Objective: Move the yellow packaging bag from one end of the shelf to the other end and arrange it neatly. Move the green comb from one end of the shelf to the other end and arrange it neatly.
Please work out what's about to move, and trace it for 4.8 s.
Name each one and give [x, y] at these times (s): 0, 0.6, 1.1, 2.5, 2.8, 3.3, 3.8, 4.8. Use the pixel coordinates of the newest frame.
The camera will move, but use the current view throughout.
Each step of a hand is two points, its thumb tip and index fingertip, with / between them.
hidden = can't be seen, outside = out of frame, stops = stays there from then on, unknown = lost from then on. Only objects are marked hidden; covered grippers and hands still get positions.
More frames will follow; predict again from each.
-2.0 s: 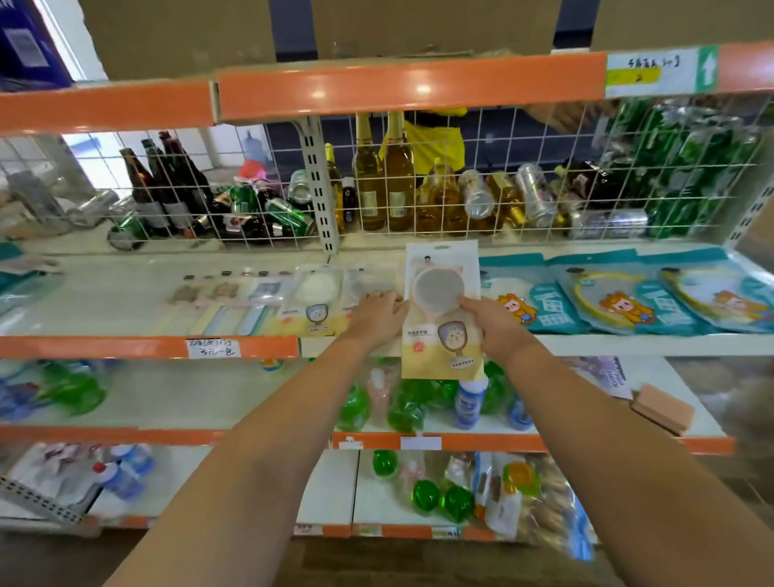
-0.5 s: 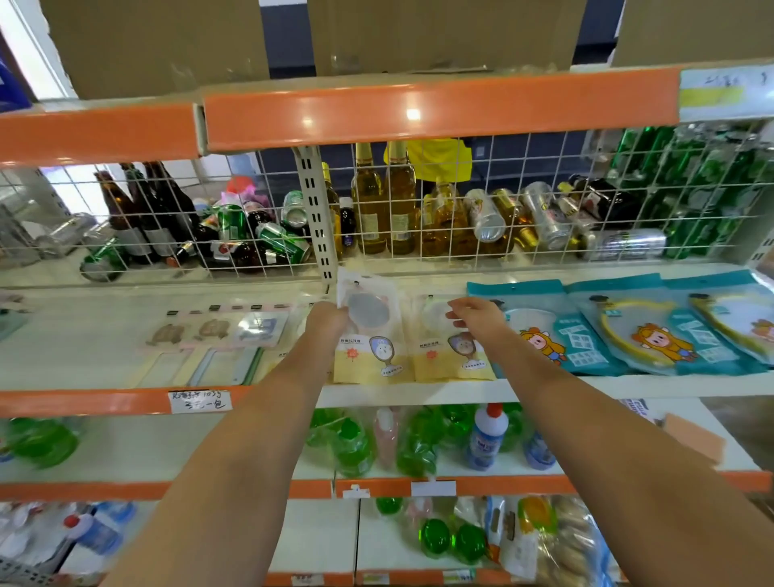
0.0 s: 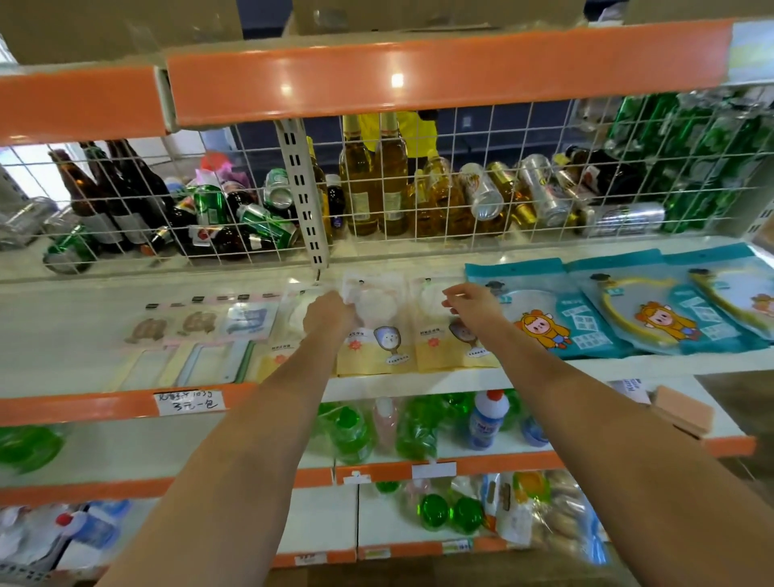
left hand: [358, 320]/[342, 313] [352, 314]/[333, 309] [320, 349]/[305, 345] outside outside outside outside outside
right hand: [456, 300]/[444, 293] [440, 311]/[433, 306] [346, 340]/[345, 319] outside outside outside outside outside

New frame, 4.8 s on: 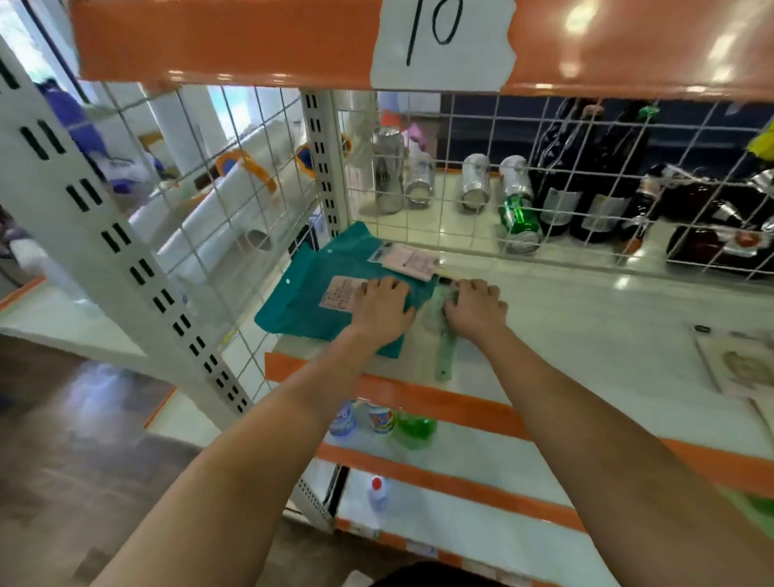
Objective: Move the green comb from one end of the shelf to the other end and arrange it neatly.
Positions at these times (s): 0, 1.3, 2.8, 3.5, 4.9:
green packaged comb: [440, 324] [455, 322] [633, 385] outside outside
left hand: [413, 302]/[403, 287] [423, 332]/[420, 310] [574, 387]/[574, 364] outside outside
right hand: [451, 298]/[462, 285] [458, 335]/[486, 331] [646, 416]/[633, 414] outside outside

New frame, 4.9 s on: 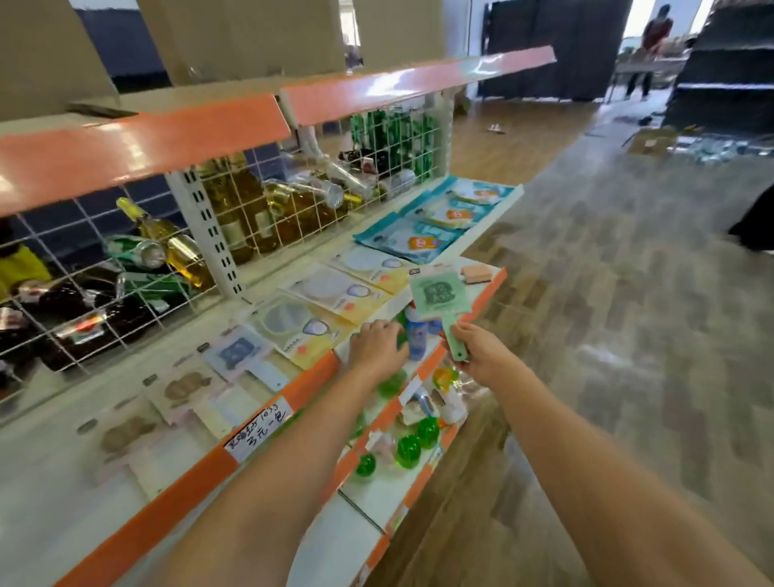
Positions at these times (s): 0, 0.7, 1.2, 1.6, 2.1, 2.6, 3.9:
green packaged comb: [443, 303] [271, 319] [158, 356] [112, 375] [129, 383] [106, 427] [122, 438]
left hand: [406, 340]/[397, 330] [254, 363]/[243, 357] [143, 394]/[137, 387] [94, 405]/[92, 400] [112, 408]/[123, 405] [68, 452]/[84, 449] [89, 444]/[67, 454]
right hand: [449, 328]/[443, 328] [286, 341]/[279, 341] [188, 371]/[182, 371] [156, 388]/[146, 396] [159, 400]/[162, 401] [185, 377]/[179, 385] [212, 352]/[198, 361]

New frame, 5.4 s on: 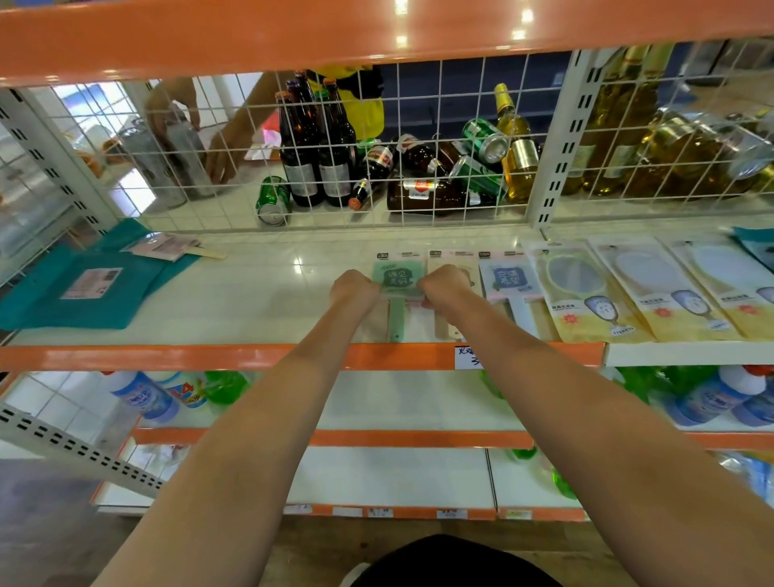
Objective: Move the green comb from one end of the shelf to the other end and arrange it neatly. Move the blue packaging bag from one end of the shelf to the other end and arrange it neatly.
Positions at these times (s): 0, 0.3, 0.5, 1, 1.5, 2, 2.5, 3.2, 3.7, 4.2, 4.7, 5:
left hand: [370, 288]/[375, 299] [371, 287]/[376, 299] [373, 279]/[371, 281] [442, 270]/[439, 274] [436, 272]/[435, 285] [430, 264]/[432, 280] [401, 274]/[383, 274] [397, 260]/[387, 241] [295, 293]/[280, 278] [149, 329]/[139, 325] [82, 326]/[77, 330] [57, 310]/[55, 315]
right hand: [425, 287]/[425, 291] [426, 288]/[426, 292] [433, 275]/[433, 280] [490, 273]/[488, 285] [488, 272]/[489, 273] [492, 268]/[490, 278] [491, 273]/[489, 282] [449, 257]/[448, 241] [332, 274]/[330, 255] [196, 317]/[197, 299] [140, 297]/[145, 284] [112, 270]/[121, 265]

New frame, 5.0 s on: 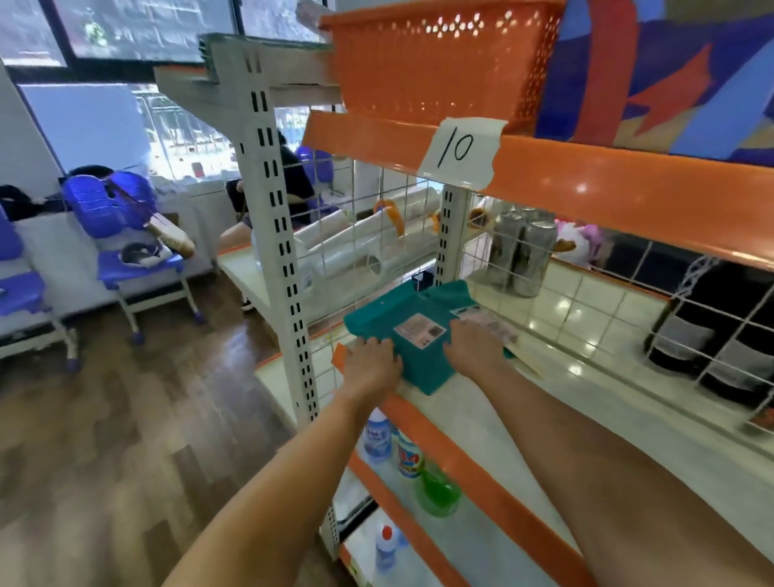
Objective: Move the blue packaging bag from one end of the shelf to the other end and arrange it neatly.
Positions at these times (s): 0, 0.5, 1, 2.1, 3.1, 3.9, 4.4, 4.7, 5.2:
teal-blue packaging bag: [414, 334] [414, 334] [416, 341] [453, 347] [623, 493] hidden hidden hidden hidden
left hand: [397, 350]/[390, 349] [389, 334]/[384, 332] [387, 336]/[383, 327] [402, 334]/[402, 325] [555, 409]/[566, 396] outside unknown
right hand: [449, 336]/[454, 332] [428, 316]/[442, 308] [424, 306]/[448, 302] [472, 332]/[469, 329] [680, 530]/[666, 525] unknown

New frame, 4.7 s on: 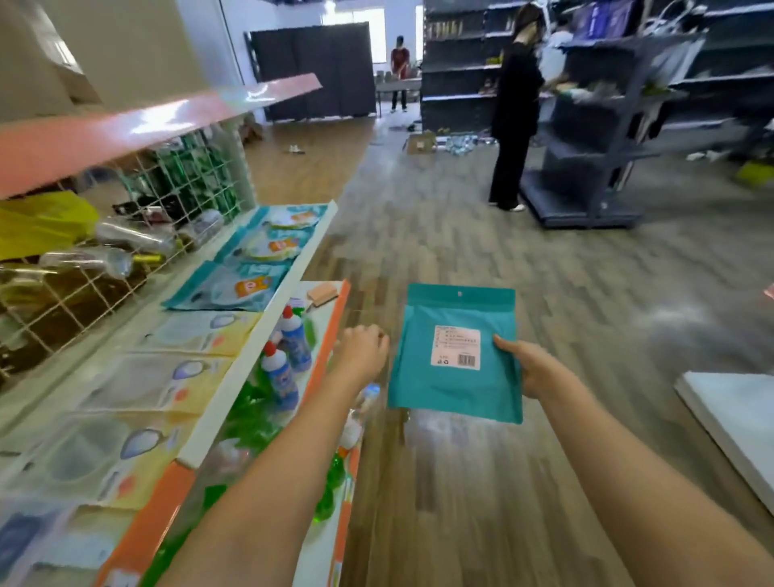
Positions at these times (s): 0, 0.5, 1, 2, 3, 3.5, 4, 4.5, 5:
teal-blue packaging bag: [456, 351] [498, 305] [506, 262] [459, 196] [373, 204] [350, 213] [342, 213] [327, 195] [326, 186]
left hand: [381, 334]/[376, 344] [439, 285]/[435, 293] [461, 245]/[456, 252] [431, 194]/[428, 202] [363, 203]/[365, 215] [334, 211]/[332, 223] [331, 215]/[328, 221] [316, 193]/[312, 200] [322, 191]/[321, 191]
right hand: [489, 341]/[482, 345] [526, 297]/[518, 301] [529, 253]/[523, 257] [472, 188]/[469, 190] [379, 191]/[374, 199] [351, 201]/[349, 206] [341, 200]/[340, 205] [335, 184]/[326, 184] [351, 199]/[338, 194]

